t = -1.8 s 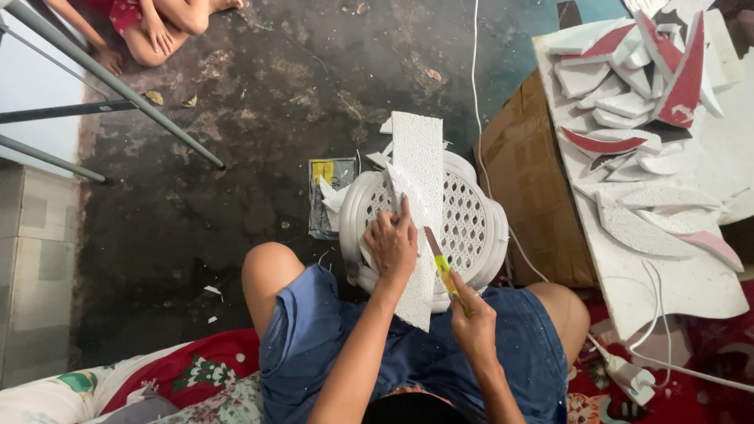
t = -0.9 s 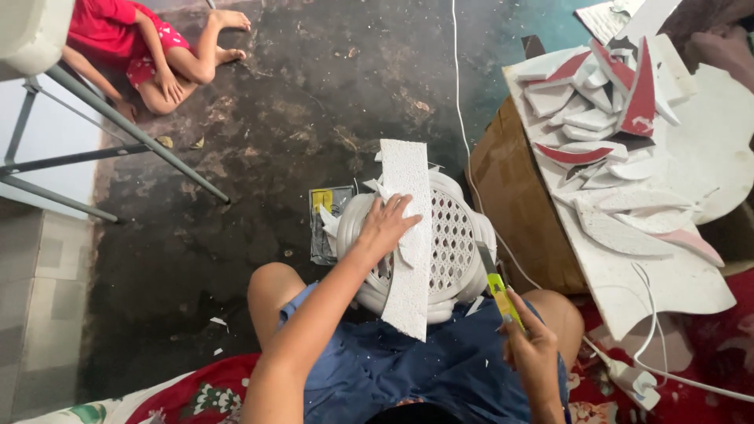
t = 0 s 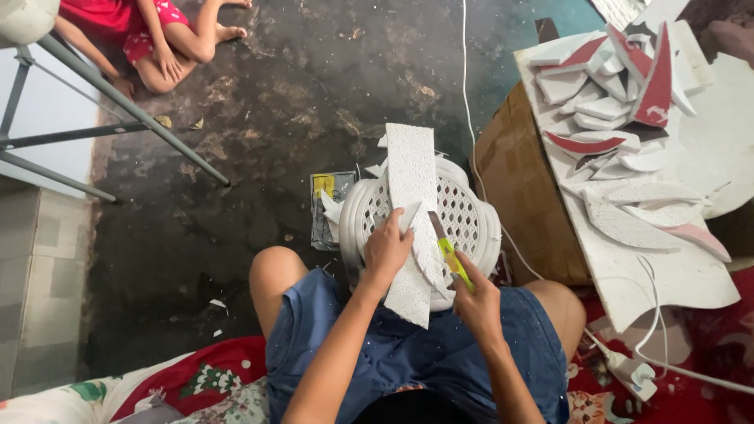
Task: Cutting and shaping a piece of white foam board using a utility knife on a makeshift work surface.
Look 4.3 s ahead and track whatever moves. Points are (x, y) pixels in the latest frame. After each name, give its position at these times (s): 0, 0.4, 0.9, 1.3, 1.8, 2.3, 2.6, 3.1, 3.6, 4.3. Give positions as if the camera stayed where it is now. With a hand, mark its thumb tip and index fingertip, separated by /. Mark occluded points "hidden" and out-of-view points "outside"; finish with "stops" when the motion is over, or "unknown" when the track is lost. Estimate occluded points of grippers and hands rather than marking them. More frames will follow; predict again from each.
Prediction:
yellow utility knife: (449, 252) (435, 242) (432, 241) (433, 244) (437, 256) (437, 257) (439, 259) (441, 261) (444, 268) (434, 254)
right hand: (458, 279)/(456, 251) (443, 270)/(441, 241) (443, 267)/(440, 239) (443, 271)/(441, 244) (452, 285)/(446, 258) (452, 285)/(446, 259) (455, 290)/(449, 262) (459, 291)/(451, 264) (462, 299)/(453, 271) (445, 283)/(442, 255)

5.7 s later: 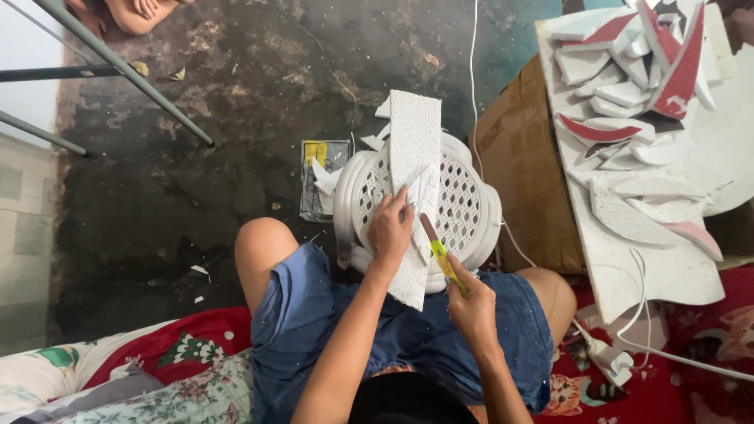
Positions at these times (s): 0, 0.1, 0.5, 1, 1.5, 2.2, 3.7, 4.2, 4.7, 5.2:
yellow utility knife: (439, 252) (439, 252) (441, 255) (440, 257) (440, 264) (442, 267) (443, 281) (443, 283) (442, 296) (440, 295)
right hand: (450, 285)/(446, 252) (450, 284)/(446, 251) (454, 288)/(450, 258) (455, 292)/(449, 260) (456, 299)/(452, 267) (457, 302)/(452, 270) (456, 318)/(456, 288) (455, 319)/(453, 290) (453, 334)/(454, 305) (450, 335)/(451, 307)

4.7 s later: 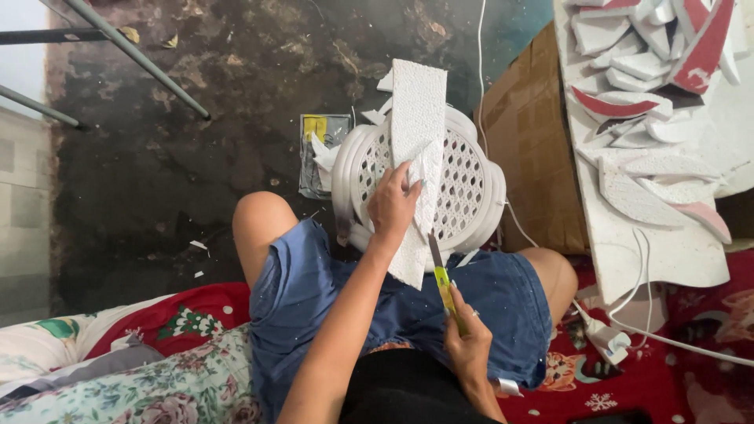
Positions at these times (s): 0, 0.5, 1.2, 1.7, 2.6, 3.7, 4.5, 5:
yellow utility knife: (442, 277) (440, 276) (455, 280) (437, 272) (435, 266) (430, 264) (442, 270) (441, 268)
left hand: (419, 183)/(410, 162) (420, 184)/(410, 163) (419, 182)/(410, 164) (411, 182)/(402, 166) (411, 180)/(405, 165) (409, 206)/(422, 189) (416, 223)/(424, 192) (417, 224)/(426, 194)
right hand: (452, 315)/(454, 286) (448, 316)/(451, 288) (461, 321)/(466, 294) (443, 307)/(445, 278) (443, 305)/(444, 275) (439, 301)/(439, 270) (451, 304)/(451, 274) (449, 302)/(450, 271)

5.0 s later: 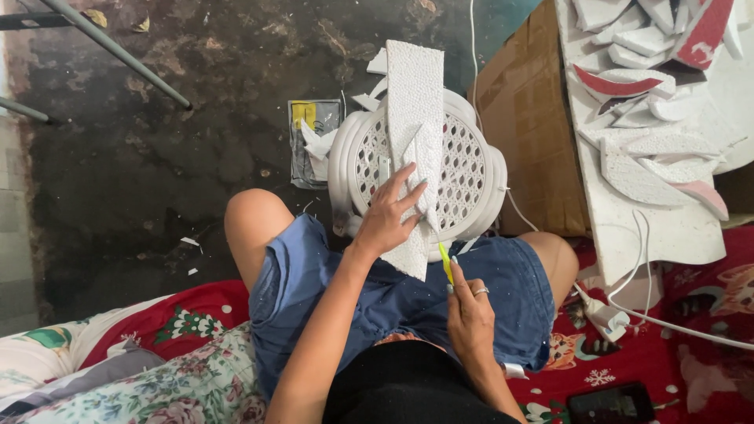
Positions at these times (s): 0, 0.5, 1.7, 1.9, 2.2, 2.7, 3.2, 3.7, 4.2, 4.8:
yellow utility knife: (445, 259) (444, 257) (485, 247) (486, 215) (498, 237) (470, 234) (475, 237) (520, 229) (470, 217) (495, 205)
small curved white foam piece: (423, 177) (424, 176) (424, 175) (422, 175) (423, 172) (424, 172) (425, 159) (454, 173) (421, 163) (426, 167)
left hand: (419, 215)/(427, 184) (419, 215)/(428, 185) (414, 215)/(426, 182) (413, 213)/(422, 174) (423, 208)/(416, 163) (404, 194)/(412, 160) (442, 178)/(408, 137) (439, 171)/(450, 152) (420, 177)/(416, 139) (408, 175)/(451, 155)
right hand: (454, 293)/(454, 262) (455, 295)/(454, 265) (495, 277)/(495, 253) (496, 234)/(494, 218) (494, 257)/(496, 243) (467, 258)/(467, 245) (469, 261)/(476, 249) (507, 249)/(514, 239) (469, 244)/(478, 214) (489, 234)/(497, 208)

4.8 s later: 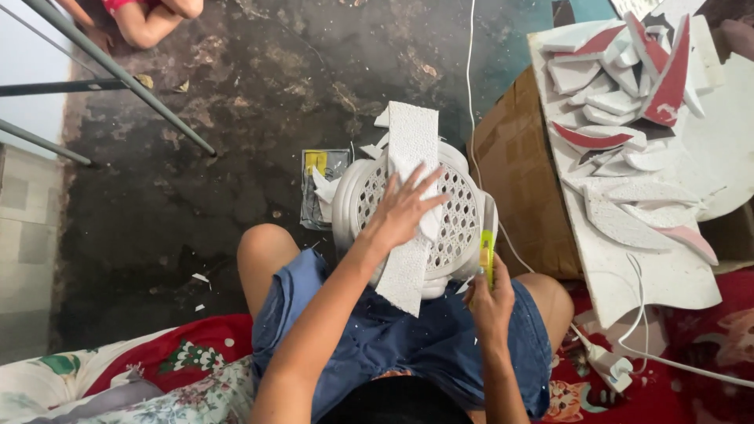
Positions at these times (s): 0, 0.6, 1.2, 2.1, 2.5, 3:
yellow utility knife: (487, 247) (450, 250) (442, 237) (440, 226) (441, 230) (448, 241)
small curved white foam piece: (422, 212) (422, 203) (423, 203) (422, 200) stops
left hand: (406, 219)/(444, 201) (423, 212)/(433, 190) (427, 213)/(432, 188) stops
right hand: (482, 275)/(489, 251) (455, 285)/(458, 251) (443, 276)/(446, 245) (442, 264)/(444, 235) (444, 267)/(444, 239) (455, 279)/(452, 249)

